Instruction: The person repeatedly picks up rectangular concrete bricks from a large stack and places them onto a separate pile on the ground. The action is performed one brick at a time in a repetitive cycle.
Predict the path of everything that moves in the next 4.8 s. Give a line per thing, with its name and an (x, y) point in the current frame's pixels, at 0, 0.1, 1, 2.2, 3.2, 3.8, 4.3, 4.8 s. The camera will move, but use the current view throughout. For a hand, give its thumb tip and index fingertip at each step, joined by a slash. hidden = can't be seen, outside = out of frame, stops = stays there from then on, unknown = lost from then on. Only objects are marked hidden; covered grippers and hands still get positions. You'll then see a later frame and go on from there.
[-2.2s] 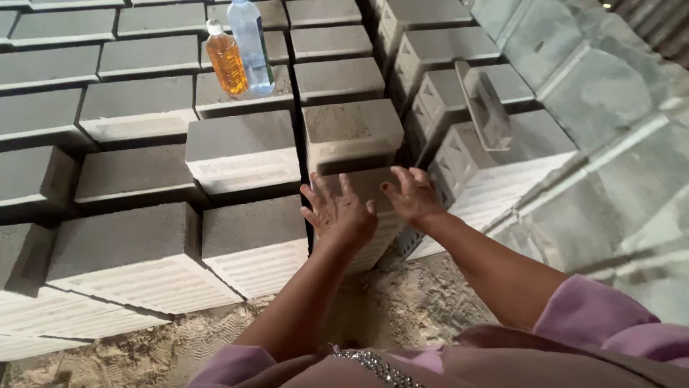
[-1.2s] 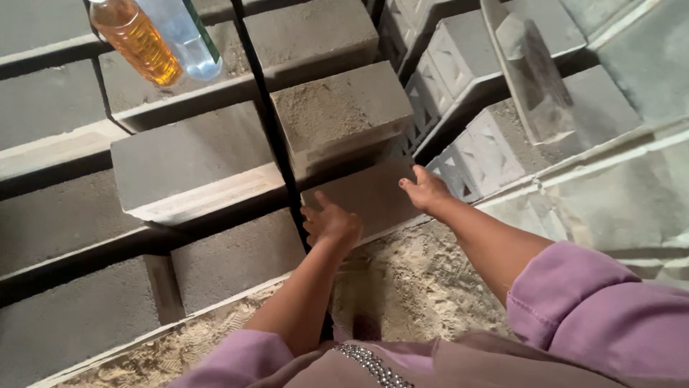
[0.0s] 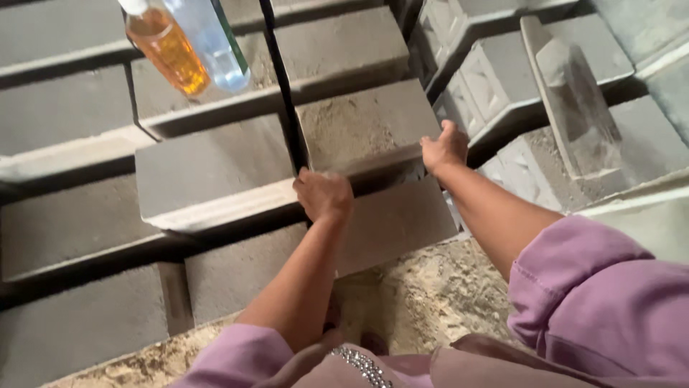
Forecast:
gray concrete brick with sandy top: (369, 131) (369, 131) (350, 171) (355, 187) (438, 256) (433, 261) (464, 263) (432, 263)
left hand: (329, 172)/(305, 169) (330, 171)/(311, 172) (296, 176)/(299, 186) (300, 185)/(298, 197) (336, 197)/(329, 216) (344, 195)/(326, 216) (412, 226)/(391, 193) (387, 223)/(360, 184)
right hand: (423, 135)/(446, 119) (414, 139)/(433, 124) (400, 155)/(404, 156) (406, 144)/(409, 152) (449, 186)/(460, 194) (447, 188)/(461, 195) (424, 215)/(428, 180) (412, 207)/(422, 169)

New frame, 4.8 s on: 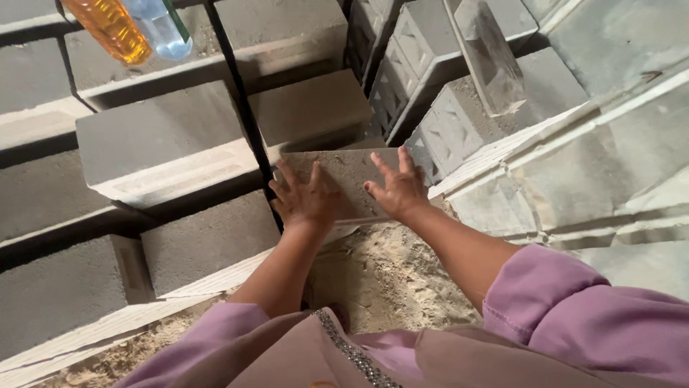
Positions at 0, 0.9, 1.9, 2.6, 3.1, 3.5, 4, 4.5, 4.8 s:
gray concrete brick with sandy top: (349, 185) (340, 192) (349, 213) (440, 254) (531, 322) (577, 386) outside outside outside
left hand: (340, 197)/(317, 162) (331, 201)/(305, 168) (338, 219)/(314, 180) (430, 260)/(417, 187) (518, 317)/(532, 232) (568, 376)/(594, 290) outside/(631, 363) outside outside
right hand: (365, 185)/(374, 151) (359, 193)/(371, 159) (370, 213)/(390, 172) (451, 266)/(498, 240) (538, 335)/(592, 331) outside outside outside outside

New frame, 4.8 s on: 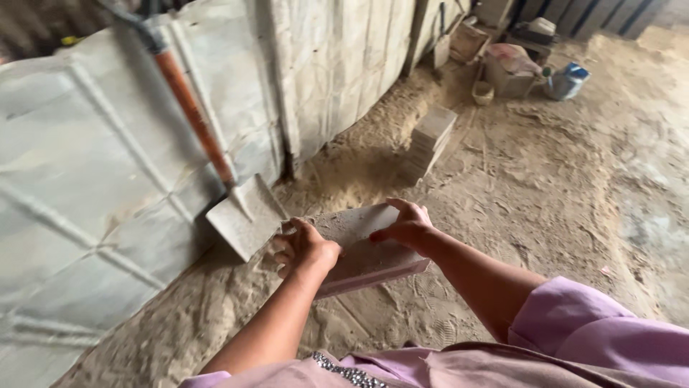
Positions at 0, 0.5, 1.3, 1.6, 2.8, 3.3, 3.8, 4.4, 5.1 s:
gray concrete brick with sandy top: (358, 247) (458, 203) (490, 147) (489, 119) (533, 18) (530, 17) (528, 21) (517, 40) (497, 70)
left hand: (341, 250)/(285, 227) (446, 203)/(396, 179) (486, 140)/(442, 118) (485, 112)/(444, 95) outside outside (531, 7)/(513, 13) (518, 29)/(501, 31) (499, 61)/(476, 64)
right hand: (373, 241)/(389, 198) (475, 197)/(484, 158) (509, 139)/(518, 112) (508, 111)/(515, 87) outside outside outside (525, 16)/(522, 16) (507, 49)/(499, 49)

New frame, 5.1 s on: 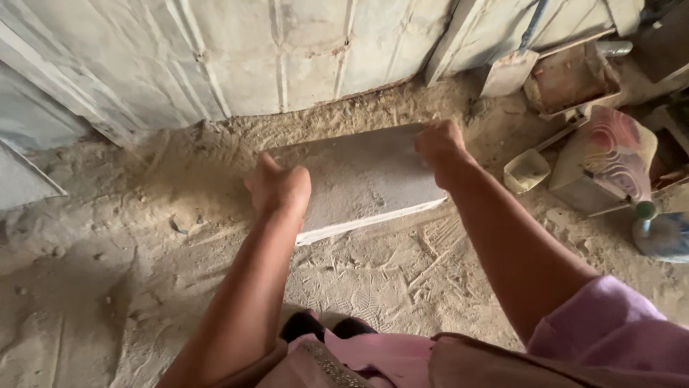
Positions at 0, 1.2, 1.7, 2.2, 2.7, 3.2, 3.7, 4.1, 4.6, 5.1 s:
gray concrete brick with sandy top: (358, 180) (348, 186) (343, 193) (321, 208) (321, 208) hidden hidden hidden hidden hidden
left hand: (293, 187)/(265, 159) (299, 189)/(278, 166) (294, 193)/(280, 177) (308, 202)/(274, 195) (113, 237)/(37, 224) unknown
right hand: (419, 145)/(415, 132) (391, 163)/(381, 152) (389, 174)/(378, 156) (342, 200)/(351, 213) (133, 327)/(81, 261) unknown

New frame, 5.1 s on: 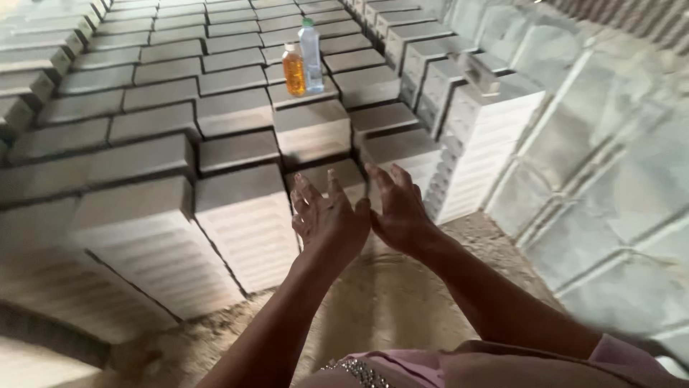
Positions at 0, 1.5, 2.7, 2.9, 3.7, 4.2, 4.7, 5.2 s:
gray concrete brick with rough sandy top: (135, 205) (135, 205) (135, 205) (198, 203) (207, 175) (215, 157) (168, 80) (178, 49)
left hand: (366, 200)/(327, 169) (255, 166)/(231, 163) (195, 238)/(169, 236) (193, 229)/(167, 230) (214, 203)/(189, 208) (210, 196)/(206, 210) (201, 139)/(196, 151) (228, 107)/(219, 121)
right hand: (360, 209)/(371, 165) (278, 166)/(279, 157) (260, 212)/(266, 198) (266, 217)/(275, 207) (278, 197)/(286, 198) (276, 181)/(286, 181) (267, 124)/(275, 127) (293, 108)/(299, 116)

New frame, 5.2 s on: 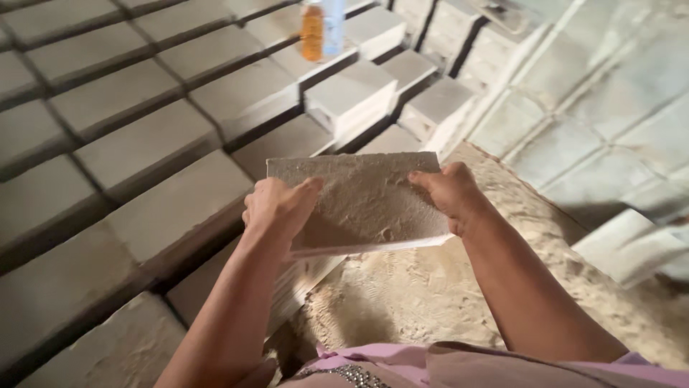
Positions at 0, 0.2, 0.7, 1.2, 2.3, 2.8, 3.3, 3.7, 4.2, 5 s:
gray concrete brick with rough sandy top: (358, 202) (416, 185) (514, 154) (585, 173) outside outside outside outside outside outside
left hand: (314, 184)/(300, 213) (352, 175)/(333, 198) (458, 126)/(427, 146) (562, 120)/(510, 145) outside outside outside outside outside outside
right hand: (412, 176)/(416, 184) (442, 171)/(469, 184) (553, 179)/(551, 202) (651, 211)/(633, 229) outside outside outside outside outside outside

